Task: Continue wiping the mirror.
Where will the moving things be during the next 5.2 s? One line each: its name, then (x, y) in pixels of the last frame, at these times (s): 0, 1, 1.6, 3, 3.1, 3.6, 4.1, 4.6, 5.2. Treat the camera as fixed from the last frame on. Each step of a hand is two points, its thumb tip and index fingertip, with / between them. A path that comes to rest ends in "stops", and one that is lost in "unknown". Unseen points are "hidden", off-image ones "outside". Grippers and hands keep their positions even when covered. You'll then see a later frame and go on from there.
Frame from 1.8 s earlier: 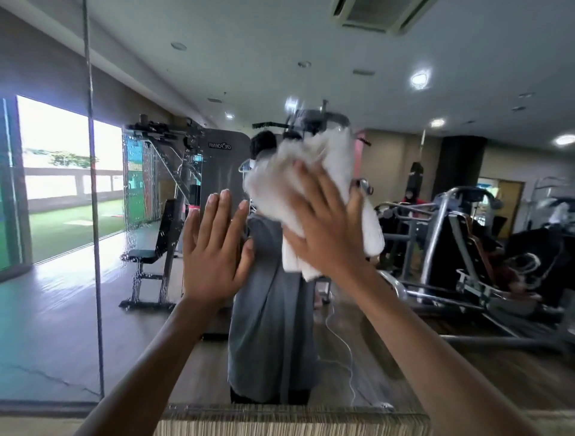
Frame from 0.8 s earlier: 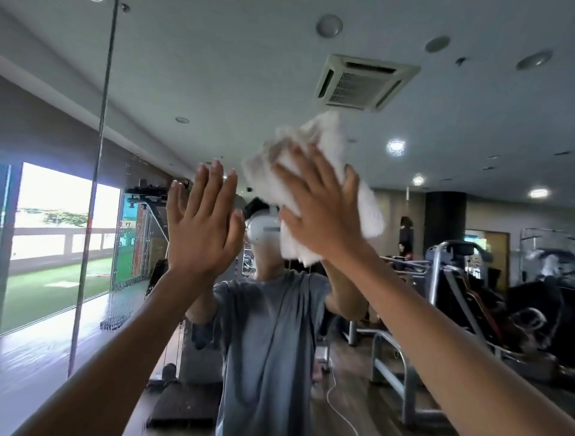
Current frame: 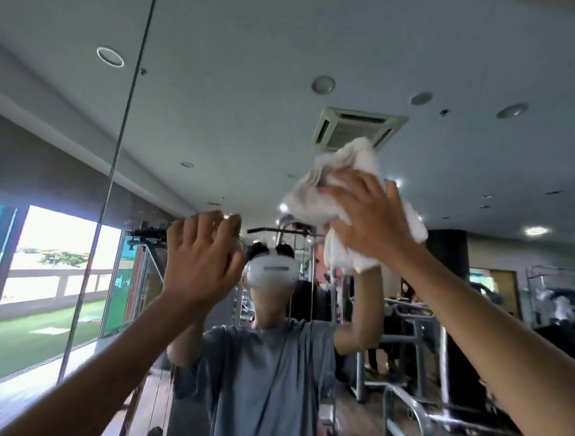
white towel: (353, 202) (333, 141) (340, 102) (217, 248) (229, 282) (216, 328) (192, 311) (235, 332) (229, 375)
left hand: (237, 246)/(229, 217) (241, 194)/(230, 157) (225, 206)/(217, 169) (138, 297)/(132, 250) (139, 303)/(130, 257) (137, 311)/(129, 268) (134, 358)/(132, 316) (123, 394)/(120, 347) (120, 403)/(118, 357)
right hand: (331, 216)/(321, 184) (321, 163)/(302, 129) (315, 103)/(322, 74) (194, 281)/(180, 233) (216, 318)/(187, 275) (196, 370)/(166, 327) (156, 341)/(159, 285) (193, 344)/(214, 293) (180, 378)/(213, 329)

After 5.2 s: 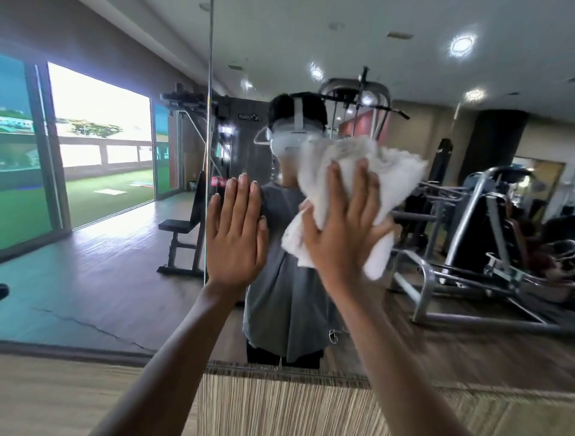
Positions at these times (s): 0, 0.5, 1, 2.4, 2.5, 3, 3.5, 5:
white towel: (352, 202) (372, 254) (370, 288) (328, 175) (372, 149) (383, 59) outside outside
left hand: (258, 218)/(248, 183) (251, 254)/(241, 221) (249, 254)/(242, 224) (252, 120)/(248, 83) (247, 96)/(246, 62) (257, 72)/(245, 18) (253, 16)/outside (255, 178)/(229, 139)
right hand: (308, 202)/(334, 164) (334, 255)/(361, 224) (336, 294)/(357, 266) (310, 210)/(288, 160) (348, 181)/(328, 130) (361, 101)/(334, 50) (366, 45)/outside (263, 3)/outside

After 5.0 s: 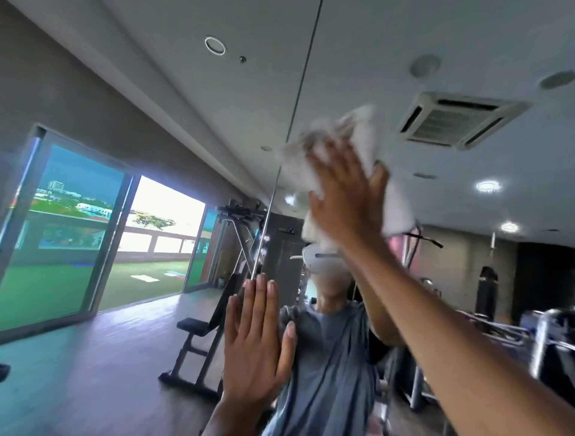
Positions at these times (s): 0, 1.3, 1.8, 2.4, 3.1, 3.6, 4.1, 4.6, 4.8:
white towel: (346, 175) outside outside outside outside outside outside outside outside
left hand: (288, 322)/(270, 281) outside outside outside outside outside outside outside outside
right hand: (314, 190)/(310, 147) outside outside outside outside outside outside outside outside

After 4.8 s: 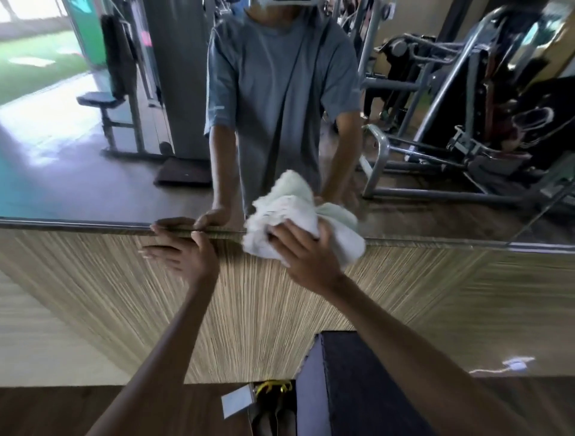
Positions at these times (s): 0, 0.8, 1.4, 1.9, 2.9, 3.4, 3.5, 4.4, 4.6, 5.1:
white towel: (301, 223) (527, 206) (548, 185) outside (564, 164) outside outside outside outside outside
left hand: (194, 231)/(154, 229) (433, 218)/(444, 185) (439, 190)/(451, 156) (441, 190)/(451, 157) (459, 173)/(473, 144) (533, 51)/outside (535, 50)/outside (525, 55)/outside (532, 52)/outside outside
right hand: (288, 246)/(274, 231) (492, 220)/(515, 198) (510, 183)/(550, 160) (544, 170)/outside (524, 176)/(549, 150) outside outside (541, 139)/(572, 86) outside outside

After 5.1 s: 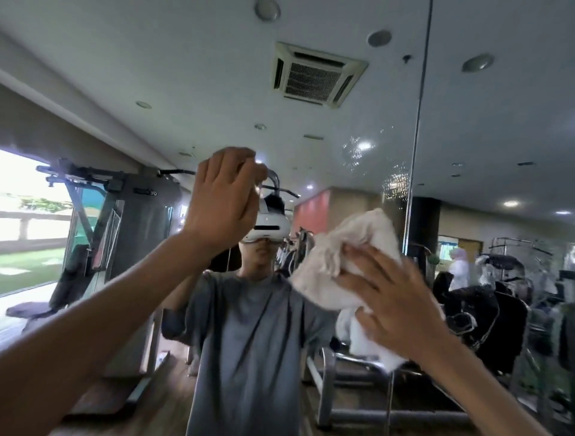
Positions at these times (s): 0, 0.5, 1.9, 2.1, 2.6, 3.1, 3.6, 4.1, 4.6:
white towel: (364, 283) (362, 200) (396, 61) (331, 103) (336, 29) outside outside outside outside
left hand: (247, 192)/(255, 172) (284, 122)/(281, 81) (284, 124)/(276, 91) (285, 131)/(279, 108) (284, 69)/(276, 46) (280, 55)/outside (189, 59)/(195, 37) (103, 59)/(127, 32) (44, 18)/outside
right hand: (352, 306)/(332, 265) (354, 224)/(326, 200) (367, 49)/(390, 25) (315, 127)/(299, 89) (314, 47)/(303, 9) outside outside outside outside

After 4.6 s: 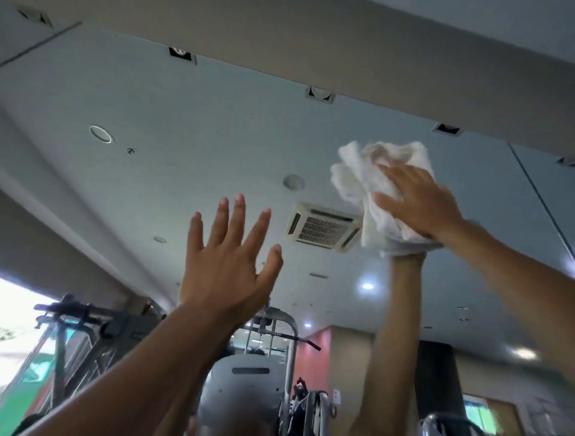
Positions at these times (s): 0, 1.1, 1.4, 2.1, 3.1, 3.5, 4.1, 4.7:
white towel: (388, 193) (314, 206) (363, 176) (290, 158) (83, 136) (11, 116) outside outside
left hand: (275, 246)/(265, 196) (274, 250)/(265, 210) (272, 250)/(265, 201) (130, 235)/(161, 201) outside outside outside outside
right hand: (374, 194)/(375, 167) (298, 223)/(283, 192) (330, 165)/(341, 142) (255, 148)/(270, 133) (54, 140)/(52, 115) outside outside outside

